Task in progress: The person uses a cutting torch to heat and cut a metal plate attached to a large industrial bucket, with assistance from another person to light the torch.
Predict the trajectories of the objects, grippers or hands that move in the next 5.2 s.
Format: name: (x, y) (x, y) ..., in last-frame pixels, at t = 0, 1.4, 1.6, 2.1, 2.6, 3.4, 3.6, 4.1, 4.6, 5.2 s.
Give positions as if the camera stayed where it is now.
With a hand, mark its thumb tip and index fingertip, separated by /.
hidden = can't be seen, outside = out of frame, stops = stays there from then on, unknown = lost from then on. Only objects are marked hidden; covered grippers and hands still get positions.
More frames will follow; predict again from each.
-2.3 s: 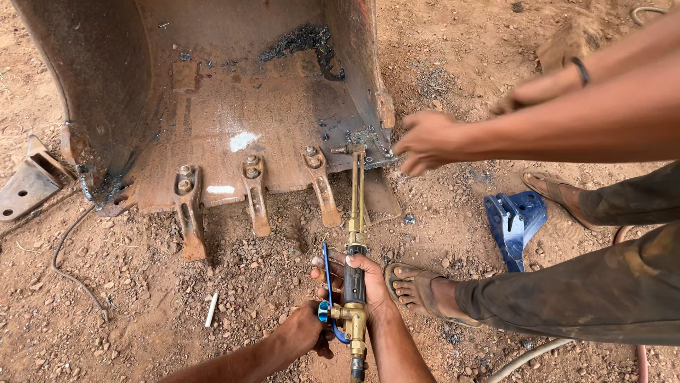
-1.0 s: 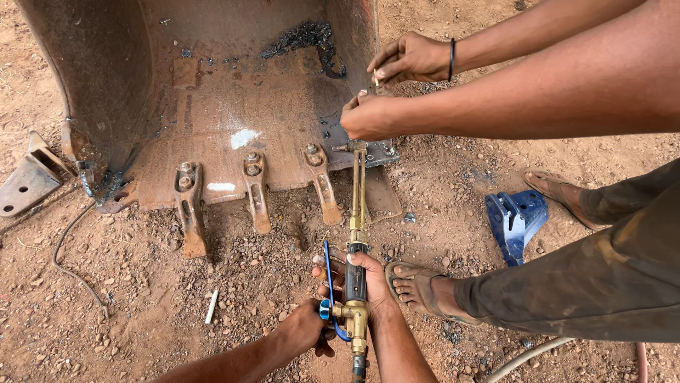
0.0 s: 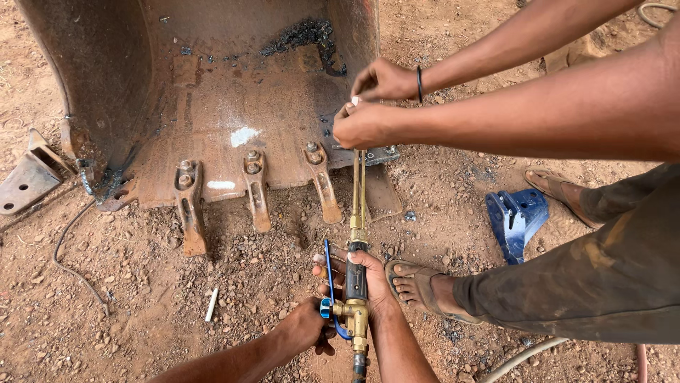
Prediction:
brass cutting torch with black handle: (357, 251) (353, 235) (353, 232) (346, 225) (347, 230) (358, 217) (358, 216) (361, 218) (354, 230) (358, 226)
left hand: (323, 315)/(329, 319) (314, 291)/(324, 305) (315, 285)/(320, 304) (313, 251)/(302, 249) (316, 259)/(309, 275) (315, 281)/(324, 287) (317, 283)/(324, 296) (311, 264)/(314, 287) (324, 278)/(320, 285) (329, 262)/(318, 280)
right hand: (351, 256)/(326, 249) (345, 237)/(320, 230) (347, 233)/(321, 226) (338, 229)/(319, 224) (339, 231)/(319, 226) (355, 226)/(323, 212) (355, 226)/(321, 213) (353, 227)/(322, 214) (346, 235)/(320, 229) (354, 232)/(324, 222)

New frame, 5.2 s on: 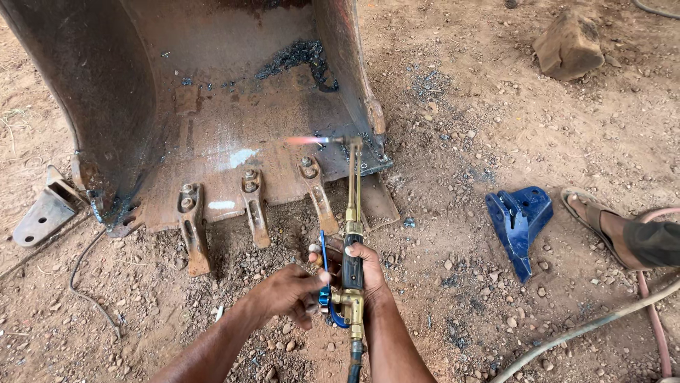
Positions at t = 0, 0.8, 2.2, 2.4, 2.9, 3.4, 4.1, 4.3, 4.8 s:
brass cutting torch with black handle: (353, 243) (358, 231) (359, 228) (342, 219) (336, 222) (375, 247) (385, 251) stops
left hand: (325, 281)/(317, 299) (323, 297)/(330, 303) (323, 287)/(319, 295) (325, 207)/(322, 225) (334, 197)/(337, 210) (381, 215)/(375, 228) (393, 215)/(386, 221) (391, 221)/(387, 225) (392, 230)/(393, 240)
right hand: (348, 249)/(320, 241) (353, 243)/(323, 227) (348, 247)/(325, 229) (325, 251)/(318, 232) (343, 263)/(350, 251) (349, 289)/(372, 279) (362, 259)/(372, 271) (367, 254)/(368, 275) (381, 249)/(375, 273)

